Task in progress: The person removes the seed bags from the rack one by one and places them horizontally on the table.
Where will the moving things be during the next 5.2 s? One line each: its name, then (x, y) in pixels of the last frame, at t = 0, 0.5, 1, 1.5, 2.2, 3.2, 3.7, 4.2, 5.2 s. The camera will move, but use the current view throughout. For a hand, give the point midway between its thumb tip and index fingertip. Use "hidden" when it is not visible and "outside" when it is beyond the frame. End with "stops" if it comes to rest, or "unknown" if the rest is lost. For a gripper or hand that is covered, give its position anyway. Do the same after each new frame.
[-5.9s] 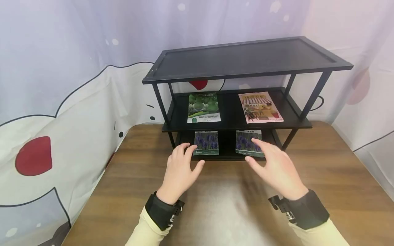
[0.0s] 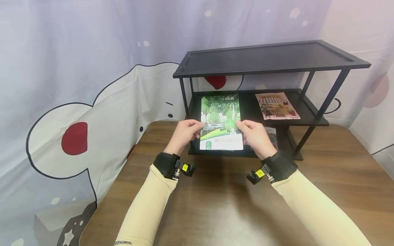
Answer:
green gourd seed bag: (221, 122) (220, 134) (220, 143) (220, 153) (218, 166) (214, 176) (211, 176) stops
left hand: (205, 126) (203, 138) (204, 149) (204, 158) (204, 171) (201, 180) (199, 181) (197, 182) (201, 170)
right hand: (238, 127) (237, 138) (236, 149) (237, 159) (233, 171) (230, 181) (228, 181) (227, 182) (231, 175)

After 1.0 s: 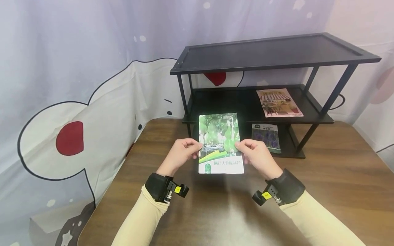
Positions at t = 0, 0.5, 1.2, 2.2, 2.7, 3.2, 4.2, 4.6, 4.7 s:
green gourd seed bag: (220, 143) (220, 153) (217, 166) (214, 176) stops
left hand: (203, 148) (203, 158) (203, 171) (200, 180) (198, 181) (197, 182) (200, 170) (227, 139) (235, 130)
right hand: (237, 149) (237, 159) (233, 171) (231, 181) (229, 181) (227, 182) (231, 175) (259, 152) (270, 144)

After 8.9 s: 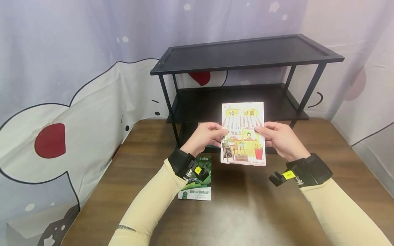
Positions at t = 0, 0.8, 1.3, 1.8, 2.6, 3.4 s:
pink illustrated seed bag: (243, 133) (239, 157) (235, 172) (232, 178) stops
left hand: (229, 133) (224, 158) (220, 173) (217, 178) (216, 177) (199, 132)
right hand: (256, 130) (252, 156) (247, 168) (245, 176) (245, 176) (230, 134)

